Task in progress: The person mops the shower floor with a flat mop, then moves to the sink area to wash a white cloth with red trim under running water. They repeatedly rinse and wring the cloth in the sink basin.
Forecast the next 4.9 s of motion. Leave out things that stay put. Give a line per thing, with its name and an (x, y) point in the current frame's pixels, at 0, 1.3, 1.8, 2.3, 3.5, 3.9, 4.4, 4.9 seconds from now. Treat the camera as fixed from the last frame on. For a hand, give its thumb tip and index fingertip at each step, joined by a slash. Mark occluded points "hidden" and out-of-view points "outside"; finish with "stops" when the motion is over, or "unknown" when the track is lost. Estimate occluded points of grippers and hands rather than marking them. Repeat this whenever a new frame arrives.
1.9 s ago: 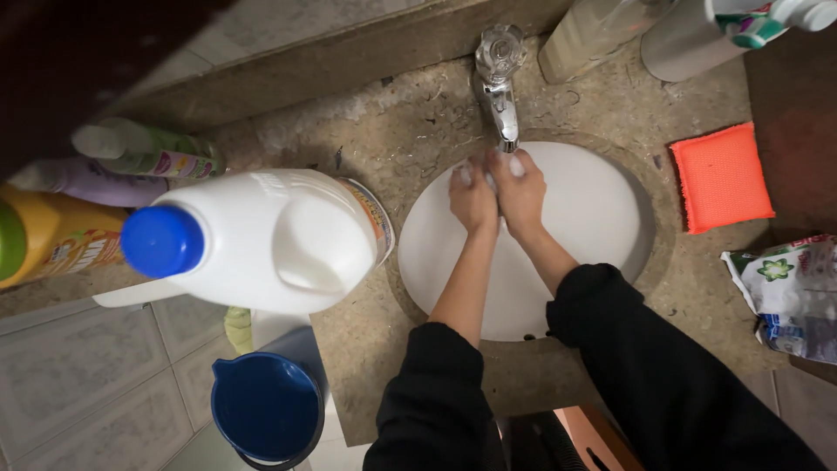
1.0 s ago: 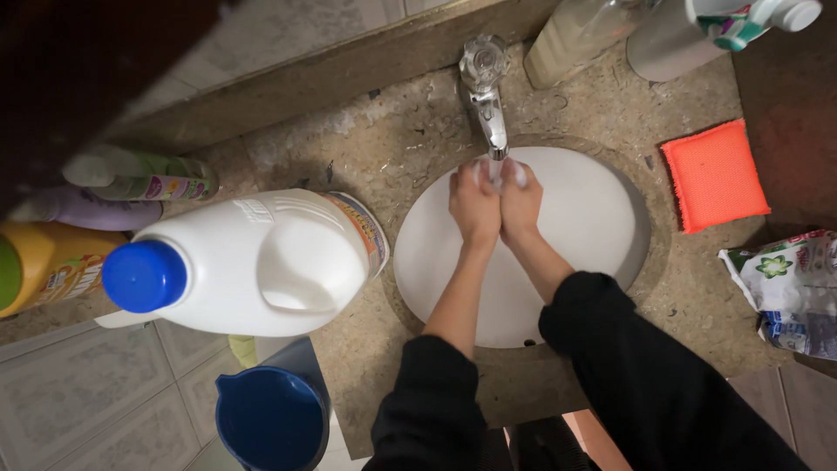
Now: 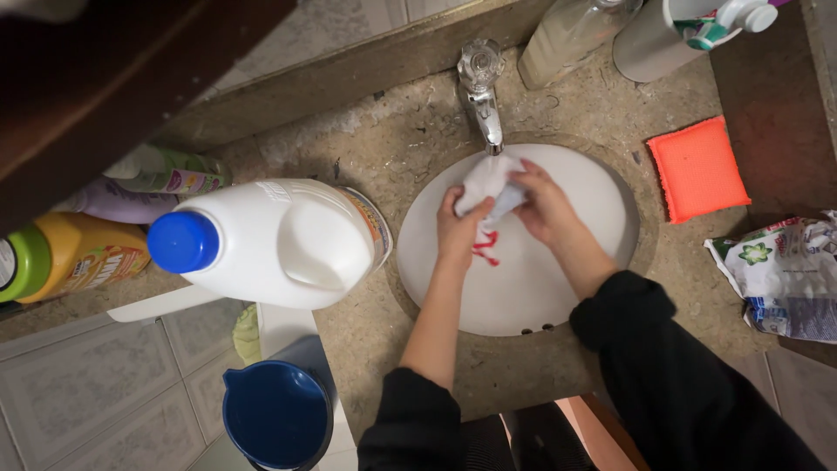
white cloth with red trim: (492, 192) (498, 214) (495, 195) (502, 199) (493, 221) (495, 196) (513, 194) (490, 230)
left hand: (497, 200)/(476, 189) (459, 163)/(452, 175) (468, 178)/(450, 171) (456, 214)/(466, 210) (477, 232)/(476, 212) (491, 216)/(476, 188) (473, 200)/(473, 191) (474, 229)/(465, 198)
right hand: (508, 169)/(521, 159) (514, 184)/(513, 162) (534, 189)/(517, 164) (547, 177)/(543, 158) (507, 222)/(500, 208) (485, 217)/(481, 182) (488, 207)/(491, 197) (495, 247)/(498, 210)

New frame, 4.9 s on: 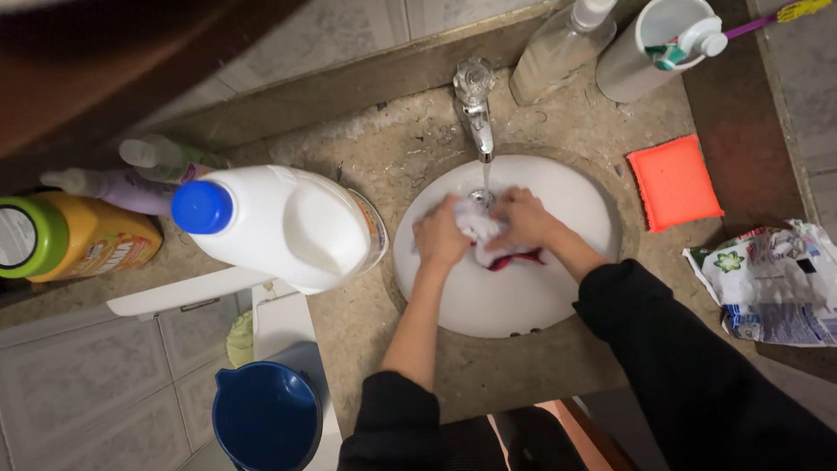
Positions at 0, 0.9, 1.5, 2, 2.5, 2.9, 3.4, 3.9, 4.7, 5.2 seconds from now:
white cloth with red trim: (484, 235) (503, 201) (512, 241) (511, 242) (511, 262) (508, 267) (519, 323) (536, 275) (516, 274) (491, 270)
left hand: (468, 233)/(461, 203) (498, 174)/(475, 164) (484, 222)/(468, 211) (505, 216)/(509, 230) (482, 185)/(482, 182) (565, 214)/(528, 187) (561, 281)/(566, 245) (456, 262)/(465, 229) (522, 226)/(484, 195) (484, 251)/(463, 204)
right hand: (488, 252)/(492, 218) (518, 175)/(517, 174) (527, 220)/(531, 220) (507, 268)/(506, 232) (543, 281)/(528, 235) (524, 356)/(496, 295) (542, 294)/(535, 221) (582, 251)/(582, 223) (549, 328)/(537, 271) (495, 294)/(503, 256)

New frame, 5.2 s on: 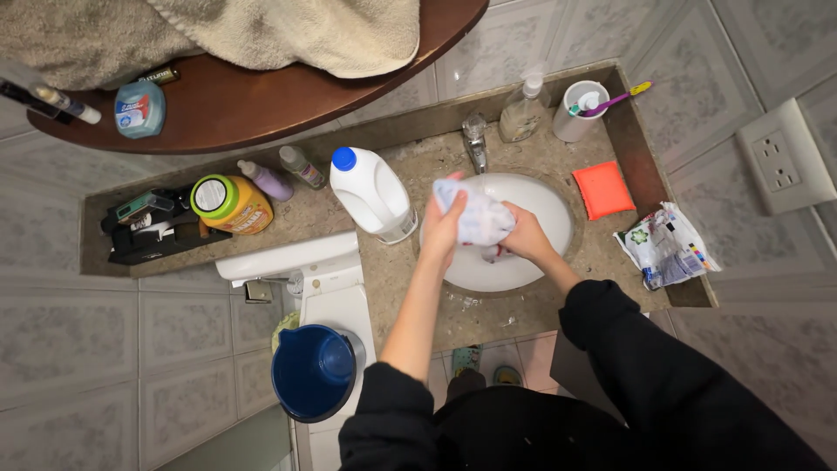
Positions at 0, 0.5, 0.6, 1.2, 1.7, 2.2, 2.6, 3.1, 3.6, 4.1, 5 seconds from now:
white cloth with red trim: (477, 218) (495, 224) (496, 217) (496, 229) (483, 230) (478, 243) (485, 225) (484, 196) (499, 196) (491, 198) (483, 211)
left hand: (468, 189)/(460, 172) (513, 276)/(485, 200) (516, 258)/(482, 194) (506, 242)/(493, 225) (505, 233)/(505, 220) (497, 243)/(494, 235) (489, 235)/(480, 223) (487, 212)/(476, 187) (505, 218)/(490, 189) (483, 215)/(475, 200) (483, 225)/(466, 208)
right hand: (484, 246)/(489, 223) (489, 231)/(495, 206) (503, 229)/(504, 199) (492, 222)/(506, 214) (488, 212)/(476, 192) (483, 208)/(482, 207) (495, 229)/(492, 221) (493, 202)/(491, 180) (506, 189)/(514, 183) (501, 183)/(507, 184) (479, 190)/(476, 195)

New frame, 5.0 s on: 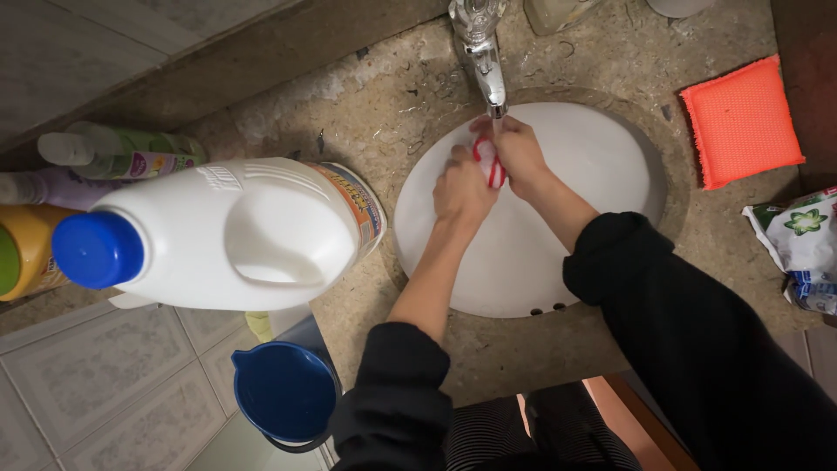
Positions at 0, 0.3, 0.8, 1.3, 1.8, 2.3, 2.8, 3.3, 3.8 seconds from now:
white cloth with red trim: (490, 160) (491, 164) (499, 153) (499, 149) (492, 161) (501, 166) (496, 165) (482, 164) (508, 180)
left hand: (492, 185)/(461, 156) (498, 193)/(482, 175) (502, 181)/(475, 138) (506, 169)/(486, 145) (510, 185)/(483, 166) (521, 148)/(472, 143) (477, 122)/(469, 139) (461, 139)/(468, 145) (464, 119)/(490, 137)
right hand: (482, 124)/(477, 129) (494, 127)/(490, 137) (504, 118)/(513, 119) (507, 112)/(512, 105) (491, 123)/(497, 122) (507, 162)/(510, 133) (499, 132)/(499, 135) (500, 166)/(500, 137) (502, 153)/(499, 148)

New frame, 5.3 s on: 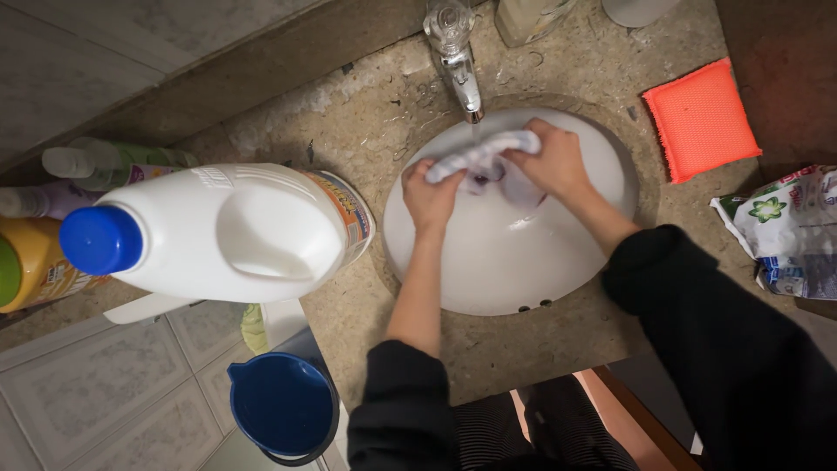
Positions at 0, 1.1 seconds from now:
left hand: (462, 174)/(435, 163) (506, 185)/(487, 166)
right hand: (502, 153)/(520, 137) (508, 191)/(509, 133)

